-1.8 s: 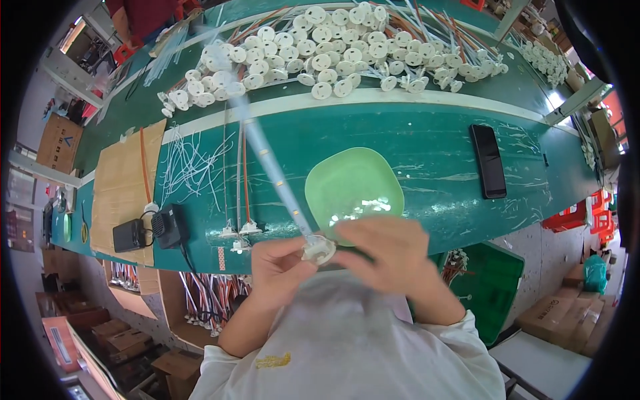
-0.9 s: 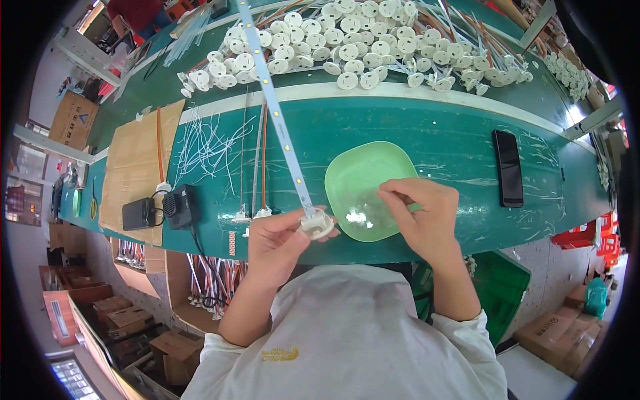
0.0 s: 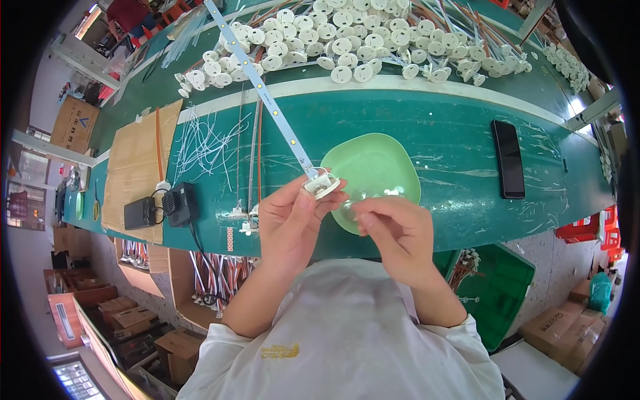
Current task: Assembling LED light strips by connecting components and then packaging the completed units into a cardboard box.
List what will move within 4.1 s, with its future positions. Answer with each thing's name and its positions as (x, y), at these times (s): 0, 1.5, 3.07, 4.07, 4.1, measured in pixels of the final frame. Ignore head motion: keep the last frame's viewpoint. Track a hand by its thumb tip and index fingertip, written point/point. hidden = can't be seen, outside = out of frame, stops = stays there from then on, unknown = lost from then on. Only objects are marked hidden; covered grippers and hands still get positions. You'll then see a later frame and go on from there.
LED strip with white round base: (270, 103) (229, 99) (272, 165) (266, 148) (265, 146)
left hand: (300, 193)/(326, 168) (330, 211)/(325, 180) (300, 232)/(288, 225) (296, 217)/(279, 207) (297, 216)/(280, 207)
right hand: (371, 216)/(359, 206) (329, 242)/(326, 236) (456, 220)/(459, 219) (449, 38)/(450, 35) (449, 39)/(450, 37)

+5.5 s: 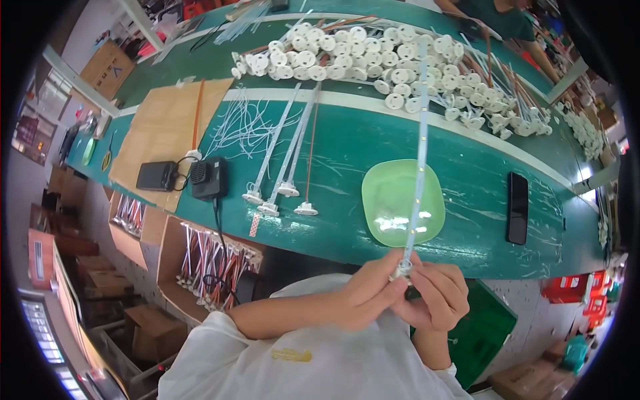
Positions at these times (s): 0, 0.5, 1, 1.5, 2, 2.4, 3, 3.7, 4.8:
LED strip with white round base: (421, 170) (387, 157) (319, 120) (328, 112) (347, 104) (356, 110) (334, 136) (318, 135) (324, 157)
left hand: (404, 278)/(418, 267) (374, 253)/(402, 250) (329, 205)/(350, 198) (339, 205)/(357, 200) (342, 178)/(382, 179) (353, 189)/(392, 192) (352, 194)/(391, 188) (360, 218)/(386, 204) (339, 232)/(321, 218)
right hand: (403, 276)/(418, 273) (397, 260)/(401, 254) (417, 225)/(416, 211) (406, 218)/(409, 213) (363, 244)/(364, 230) (366, 250)/(369, 238) (390, 232)/(392, 227) (374, 237)/(380, 227) (407, 47)/(407, 30)

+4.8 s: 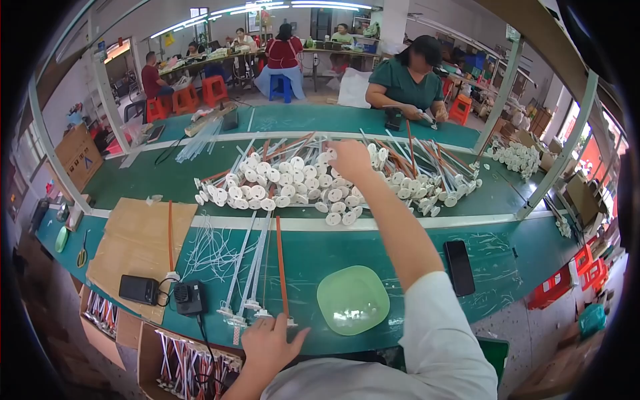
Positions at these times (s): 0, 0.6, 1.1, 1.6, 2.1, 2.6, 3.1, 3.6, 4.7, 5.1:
LED strip with white round base: (325, 150) (364, 259) (354, 260) (347, 254) (293, 263) (291, 260) (309, 241) (318, 236) (322, 253) (313, 258)
left hand: (306, 331)/(289, 322) (376, 307)/(379, 284) (368, 316)/(380, 298) (359, 315)/(373, 301) (308, 315)/(328, 303) (299, 307)/(322, 296) (312, 278)/(341, 267) (326, 277)/(350, 266) (339, 293)/(364, 275) (341, 301)/(359, 284)
right hand: (336, 165)/(335, 149) (381, 307)/(383, 296) (374, 316)/(374, 304) (372, 317)/(369, 307) (360, 309)/(354, 298) (365, 300)/(362, 296) (354, 305)/(354, 301) (366, 307)/(370, 300) (361, 305)/(363, 301) (350, 309)/(352, 304)

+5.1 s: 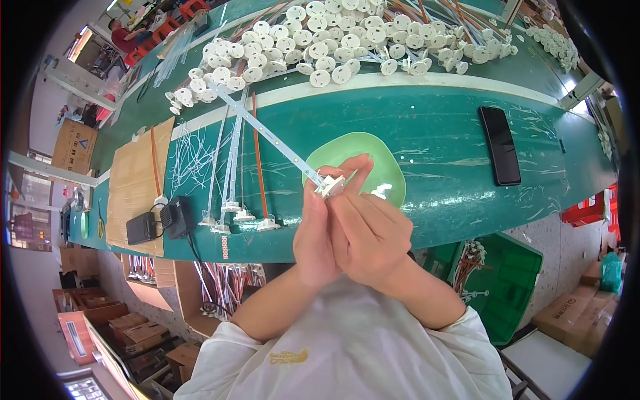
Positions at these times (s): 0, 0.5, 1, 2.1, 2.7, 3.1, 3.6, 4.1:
LED strip with white round base: (268, 135) (303, 108) (276, 166) (263, 164) stops
LED strip with white round base: hidden hidden hidden (348, 142) (305, 137) (252, 155) (260, 151) (260, 152)
left hand: (316, 195)/(347, 165) (320, 233)/(342, 205) (302, 242)/(283, 230) (353, 208)/(374, 179) (323, 238)/(328, 197) (283, 233)/(288, 195) (293, 237)/(294, 195) (320, 250)/(292, 197)
right hand: (340, 206)/(340, 197) (332, 204)/(330, 195) (605, 206)/(600, 195) (373, 221)/(383, 205) (342, 247)/(335, 240) (380, 184)/(375, 170) (386, 182)/(380, 174) (379, 190)/(373, 184)

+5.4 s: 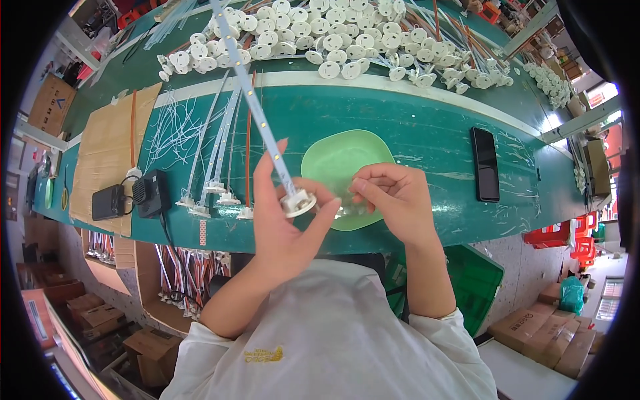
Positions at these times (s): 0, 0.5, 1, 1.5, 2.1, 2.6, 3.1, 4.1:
LED strip with white round base: (255, 108) (298, 96) (259, 99) (256, 114) (227, 131) (221, 96) (236, 132) (236, 142)
LED strip with white round base: hidden hidden hidden hidden hidden hidden outside (416, 176)
left hand: (335, 205)/(287, 141) (345, 186)/(311, 130) (321, 173)/(294, 130) (301, 183)/(298, 128) (288, 200)/(273, 142) (237, 194)/(230, 154) (265, 210)/(241, 206) (343, 235)/(366, 201)
right hand: (361, 183)/(358, 180) (361, 190)/(359, 180) (357, 194)/(359, 186) (337, 209)/(339, 205) (320, 215)/(317, 215) (315, 160)/(316, 153) (373, 14)/outside (348, 253)/(363, 238)

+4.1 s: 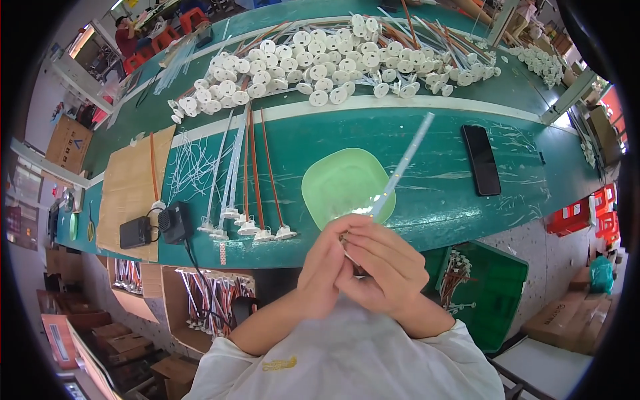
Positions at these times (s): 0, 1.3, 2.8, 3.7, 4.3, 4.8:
LED strip with white round base: (394, 180) (238, 161) (240, 228) (249, 190) (246, 166) (254, 151)
LED strip with white round base: hidden hidden hidden hidden (349, 18) outside
left hand: (333, 238)/(357, 209) (297, 235)/(303, 219) (319, 261)/(321, 218) (284, 257)/(294, 244) (284, 232)/(272, 218) (313, 217)/(298, 203)
right hand: (344, 256)/(352, 240) (383, 185)/(376, 181) (338, 251)/(335, 248) (330, 195)/(328, 185) (368, 22)/(358, 10) (364, 31)/(362, 24)

